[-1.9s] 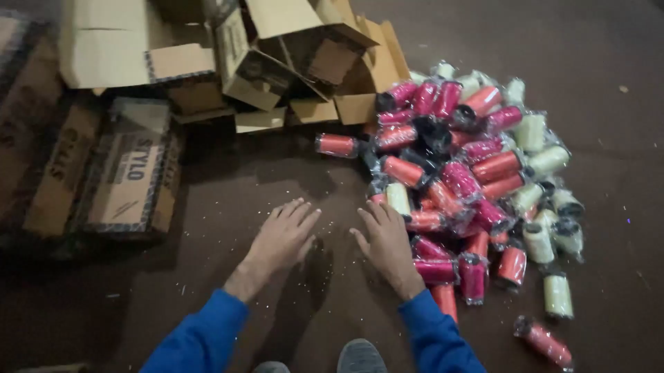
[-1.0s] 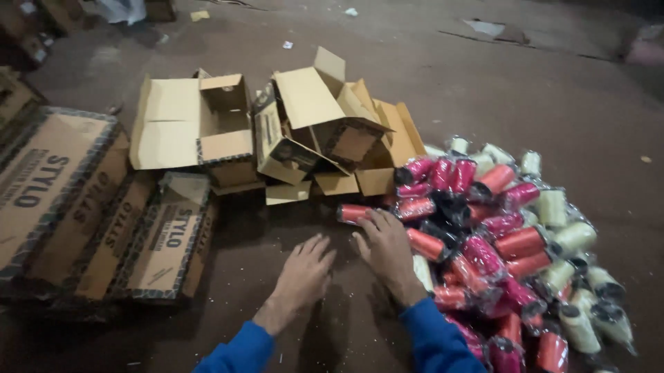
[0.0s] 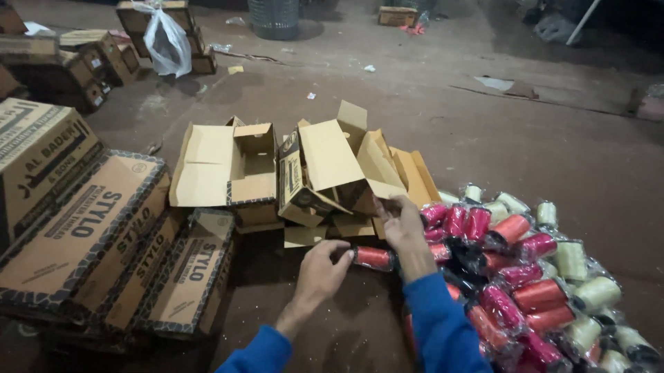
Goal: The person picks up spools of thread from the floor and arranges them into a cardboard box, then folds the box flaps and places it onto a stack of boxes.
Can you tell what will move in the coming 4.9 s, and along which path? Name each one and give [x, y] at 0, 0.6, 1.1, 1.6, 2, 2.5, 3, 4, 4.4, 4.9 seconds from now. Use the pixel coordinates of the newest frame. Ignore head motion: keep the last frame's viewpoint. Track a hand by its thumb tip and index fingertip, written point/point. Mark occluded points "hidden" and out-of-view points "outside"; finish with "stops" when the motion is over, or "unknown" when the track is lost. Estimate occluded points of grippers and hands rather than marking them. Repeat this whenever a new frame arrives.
open cardboard box with tan interior: [344, 168] [364, 226] [351, 282] [345, 276] [345, 271] [340, 274] [331, 294] [339, 292] [344, 301] [341, 299]
left hand: [352, 253]/[349, 244] [349, 281]/[351, 280] [289, 325]/[292, 325] [284, 307]/[277, 294] [304, 329]/[270, 295] [287, 341]/[272, 280] [274, 338]/[269, 289] [281, 330]/[277, 283] [281, 312]/[288, 284] [282, 314]/[286, 284]
right hand: [390, 192]/[390, 193] [357, 317]/[356, 307] [396, 301]/[416, 280] [397, 287]/[409, 262] [400, 284]/[411, 258] [414, 273]/[418, 246] [400, 309]/[400, 285] [404, 308]/[397, 276] [406, 308]/[398, 280] [400, 301]/[403, 278]

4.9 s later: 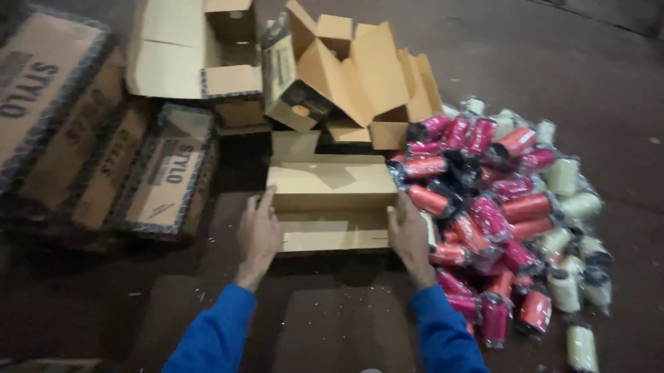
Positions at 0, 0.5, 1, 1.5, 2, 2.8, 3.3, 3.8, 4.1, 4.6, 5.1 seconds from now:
open cardboard box with tan interior: [332, 207] [331, 209] [328, 209] [328, 209] [328, 209] [328, 209] [322, 211] [309, 209] [308, 182] stops
wrapped cream thread spool: [428, 229] [428, 229] [428, 229] [429, 264] [451, 257] [384, 223] [388, 224] [387, 224] [390, 227] hidden hidden
wrapped cream thread spool: [562, 176] [562, 176] [562, 176] [562, 176] [562, 176] [562, 176] [562, 176] [562, 176] [562, 176] [562, 176] [568, 160]
left hand: [271, 219]/[275, 190] [300, 220]/[291, 192] [344, 230]/[348, 223] [382, 253]/[378, 237] [383, 227]/[382, 235] [377, 229]/[367, 225] [381, 225]/[366, 226] [386, 225]/[367, 228] [380, 226]/[359, 231] [503, 217]/[503, 211] [560, 183]/[577, 181]
right hand: [391, 210]/[396, 189] [413, 232]/[440, 221] [449, 233]/[456, 227] [400, 265]/[424, 249] [418, 254]/[430, 232] [400, 225]/[404, 221] [403, 230]/[403, 223] [400, 232]/[402, 222] [428, 239]/[427, 226] [585, 217]/[584, 221] [572, 199]/[595, 221]

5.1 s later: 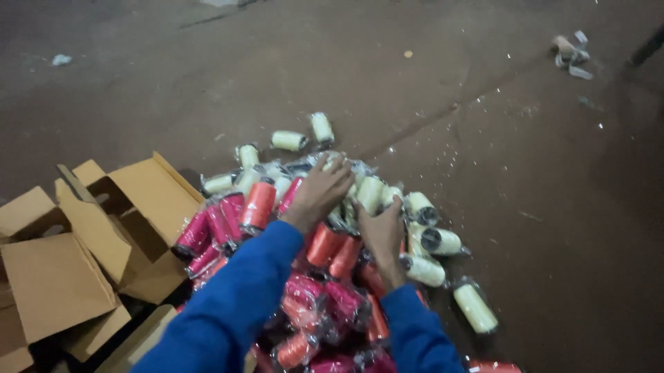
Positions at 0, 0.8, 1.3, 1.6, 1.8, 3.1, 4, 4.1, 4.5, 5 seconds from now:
wrapped cream thread spool: [332, 165] [309, 223] [243, 346] [255, 335] [256, 335] [263, 340] stops
wrapped cream thread spool: [368, 194] [369, 218] [274, 330] [277, 324] [275, 327] [281, 325] stops
wrapped cream thread spool: hidden hidden hidden hidden hidden [329, 185] [293, 359] [293, 360] [302, 372] outside
wrapped cream thread spool: hidden hidden hidden hidden hidden [361, 209] [313, 348] [316, 348] [320, 357] [324, 368]
left hand: [343, 189]/[352, 178] [327, 237]/[325, 199] [246, 347]/[229, 328] [264, 345]/[246, 320] [267, 345]/[244, 320] [320, 183]/[318, 190] outside [278, 372]/outside outside/[287, 347] [293, 329]/[270, 292]
right hand: [354, 204]/[393, 197] [351, 229]/[383, 207] [260, 344]/[287, 300] [277, 337]/[283, 311] [275, 338]/[284, 314] [382, 215]/[375, 222] [336, 362]/[339, 368] [338, 360]/[338, 356] outside/[328, 337] [323, 340]/[326, 300]

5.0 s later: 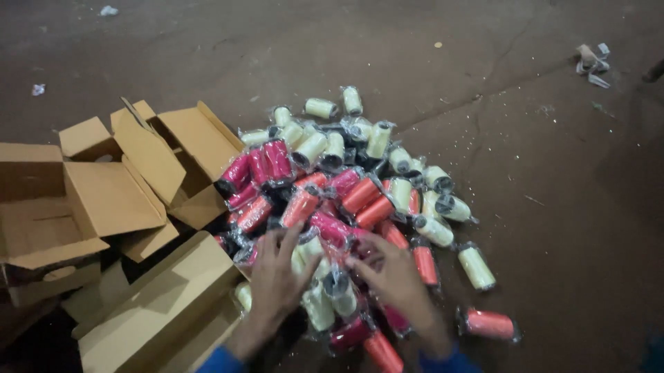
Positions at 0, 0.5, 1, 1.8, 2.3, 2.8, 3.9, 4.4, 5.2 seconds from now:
wrapped cream thread spool: [333, 149] [334, 152] [337, 148] [353, 145] [336, 235] stops
wrapped cream thread spool: hidden hidden hidden hidden [262, 249] [274, 249] [196, 341] [232, 318] [235, 318]
wrapped cream thread spool: [310, 148] [309, 150] [314, 154] [330, 151] [314, 253] [308, 265] stops
left hand: [320, 256]/[303, 223] [329, 154]/[313, 119] [338, 147]/[326, 127] [340, 160]/[335, 126] [324, 258]/[316, 222] [273, 266]/[267, 243] [216, 347]/[211, 335] [238, 320]/[232, 322] [226, 320]/[231, 317]
right hand: [348, 263]/[352, 234] [338, 143]/[346, 137] [337, 151]/[346, 144] [356, 158]/[360, 157] [337, 246]/[343, 238] [342, 254]/[359, 242] [293, 278]/[327, 251] stops

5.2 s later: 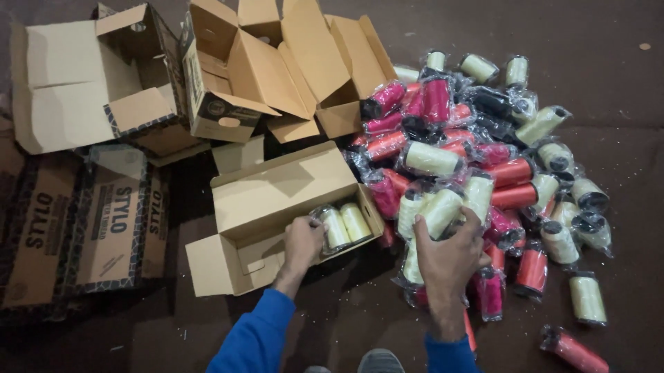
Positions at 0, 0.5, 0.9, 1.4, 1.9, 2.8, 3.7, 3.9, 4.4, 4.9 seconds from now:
wrapped cream thread spool: [433, 160] [433, 160] [433, 160] [433, 160] [433, 160] [433, 160] [433, 160] [433, 160] [424, 169] [337, 201]
wrapped cream thread spool: [440, 212] [425, 230] [314, 224] [311, 234] [312, 237] [312, 228] stops
left hand: [322, 228]/[324, 227] [316, 223]/[319, 222] [305, 216]/[308, 228] [308, 232]/[309, 242] [314, 246]/[305, 241] [325, 283]/[319, 252] [317, 260]/[321, 246] [314, 259]/[318, 245] [326, 260]/[308, 255] [293, 240]/[296, 230]
right hand: [419, 220]/[463, 209] [408, 244]/[445, 227] [312, 243]/[326, 220] [329, 243]/[327, 236] [335, 243]/[327, 237] [334, 245]/[327, 238] [325, 241]/[324, 229] [328, 236]/[333, 224] [413, 191]/[410, 158] [331, 210]/[344, 177]

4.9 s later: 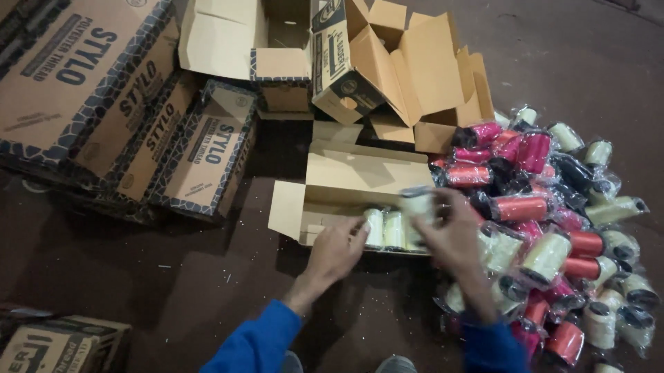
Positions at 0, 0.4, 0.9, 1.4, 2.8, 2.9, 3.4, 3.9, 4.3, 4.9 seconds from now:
wrapped cream thread spool: [456, 295] [456, 295] [456, 295] [456, 295] [456, 295] [456, 295] [460, 286] [436, 283] [439, 298] [362, 218]
wrapped cream thread spool: [505, 294] [505, 294] [505, 294] [505, 294] [505, 294] [505, 294] [505, 294] [502, 300] [505, 299] [440, 235]
wrapped cream thread spool: [419, 210] [358, 217] [353, 222] [333, 221] [361, 224] [361, 224] [361, 224] [361, 224] [361, 224] hidden
left hand: [368, 231]/[366, 223] [361, 221]/[347, 211] [348, 228]/[344, 224] [348, 227]/[346, 229] [392, 246]/[383, 229] [396, 249]/[392, 234] [426, 297]/[438, 283] [446, 300]/[429, 271] [446, 315]/[434, 284] [374, 228]/[348, 208]
right hand: [413, 217]/[434, 190] [373, 217]/[370, 210] [377, 235]/[375, 233] [368, 236]/[365, 228] [456, 291]/[493, 282] [452, 288]/[493, 279] [459, 291]/[465, 297] [465, 295]/[517, 306] [487, 297]/[529, 305] [417, 241]/[446, 235]

